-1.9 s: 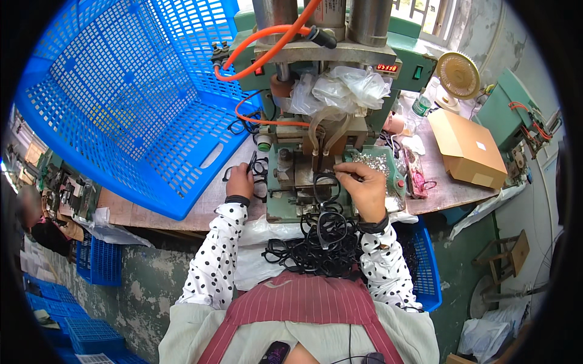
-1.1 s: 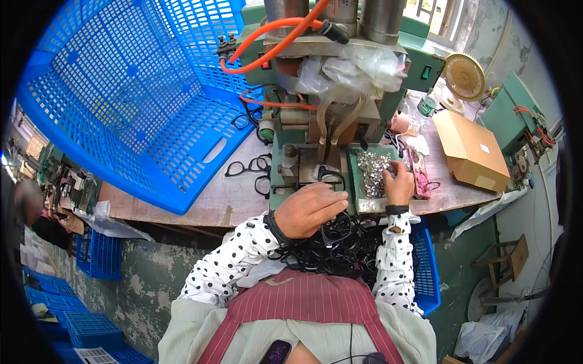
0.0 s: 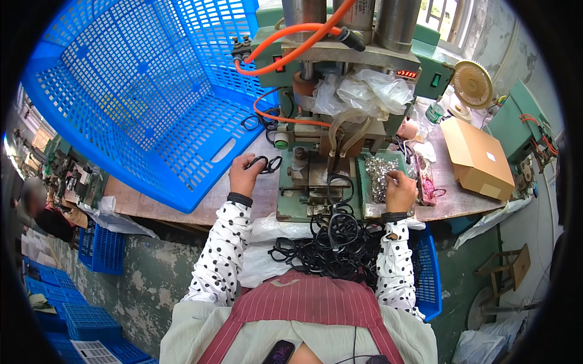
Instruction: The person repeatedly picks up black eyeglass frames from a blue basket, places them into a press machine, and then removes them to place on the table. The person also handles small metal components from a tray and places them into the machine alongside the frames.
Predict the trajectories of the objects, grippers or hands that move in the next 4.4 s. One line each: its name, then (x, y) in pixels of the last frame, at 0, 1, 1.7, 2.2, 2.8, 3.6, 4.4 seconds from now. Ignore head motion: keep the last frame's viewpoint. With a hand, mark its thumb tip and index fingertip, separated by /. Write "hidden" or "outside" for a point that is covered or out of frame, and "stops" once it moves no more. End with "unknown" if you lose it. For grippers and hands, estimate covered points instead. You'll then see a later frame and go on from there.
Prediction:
black eyeglass frame: (263, 164) (307, 182) (344, 212) (341, 209) (341, 209) hidden hidden
black eyeglass frame: (251, 168) (251, 168) (251, 168) (251, 168) (255, 162) (340, 211) (349, 222)
left hand: (262, 164)/(258, 160) (305, 195)/(311, 182) (339, 219)/(353, 209) (248, 165)/(241, 168) (252, 159)/(245, 149) (334, 219)/(352, 209) (282, 138)/(271, 128)
right hand: (389, 176)/(390, 175) (335, 168)/(353, 150) (383, 179)/(386, 177) (389, 172)/(392, 170) (371, 173)/(371, 167) (361, 169)/(377, 153) (398, 180)/(397, 180)

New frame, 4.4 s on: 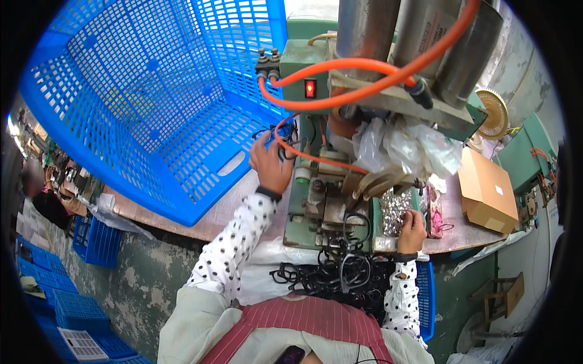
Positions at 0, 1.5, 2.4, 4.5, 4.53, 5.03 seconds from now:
black eyeglass frame: (271, 136) (312, 176) (358, 253) hidden hidden hidden
black eyeglass frame: (284, 142) hidden (270, 200) (346, 254) (346, 255) (351, 242)
black eyeglass frame: (284, 142) hidden (274, 214) stops
black eyeglass frame: (284, 142) hidden (286, 229) stops
left hand: (298, 160)/(287, 147) (308, 176)/(309, 173) (348, 256)/(367, 250) (345, 266)/(365, 261) (345, 266)/(367, 261) (346, 259)/(368, 252)
right hand: (410, 213)/(409, 213) (358, 207)/(365, 199) (404, 204)/(413, 199) (352, 204)/(372, 184) (354, 203)/(373, 184) (392, 212)/(398, 209)

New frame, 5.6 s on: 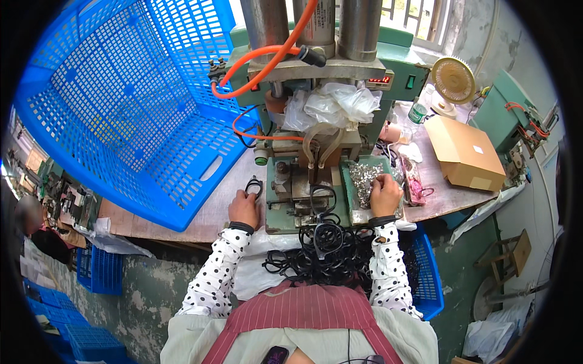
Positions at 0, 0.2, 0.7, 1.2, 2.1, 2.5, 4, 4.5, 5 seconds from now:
black eyeglass frame: (251, 192) (251, 189) (257, 189) (266, 146) (267, 150) (268, 149) (305, 217) (319, 216) (327, 221)
left hand: (256, 202)/(255, 199) (249, 204)/(249, 199) (254, 192)/(252, 186) (263, 155)/(263, 149) (265, 156)/(264, 150) (264, 155)/(265, 148) (300, 212)/(309, 199) (308, 220)/(322, 207) (320, 226)/(336, 216)
right hand: (376, 180)/(378, 179) (380, 179)/(383, 178) (373, 172)/(376, 169) (323, 181)/(337, 166) (317, 180)/(334, 161) (317, 179)/(335, 160) (317, 179)/(334, 156) (323, 178)/(339, 156) (376, 193)/(383, 190)

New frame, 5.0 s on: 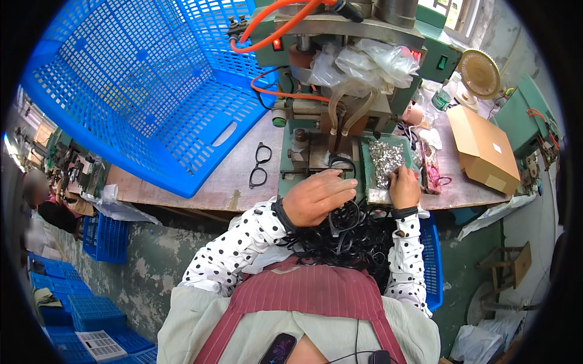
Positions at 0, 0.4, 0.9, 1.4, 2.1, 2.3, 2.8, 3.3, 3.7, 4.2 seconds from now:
black eyeglass frame: (261, 165) (261, 165) (253, 168) (265, 160) (290, 109) (317, 165) (345, 194) stops
left hand: (334, 201)/(353, 192) (295, 194)/(301, 179) (246, 179)/(244, 173) (267, 169)/(263, 168) (284, 123)/(282, 117) (314, 176)/(323, 161) (334, 203)/(352, 192) (295, 205)/(297, 191) (272, 204)/(271, 198) (286, 192)/(288, 184)
right hand: (393, 173)/(401, 172) (398, 165)/(398, 166) (400, 166)/(402, 161) (367, 155)/(370, 147) (333, 151)/(351, 137) (337, 152)/(352, 136) (386, 171)/(393, 166) (388, 165)/(392, 163) (388, 165)/(390, 163) (354, 159)/(352, 148)

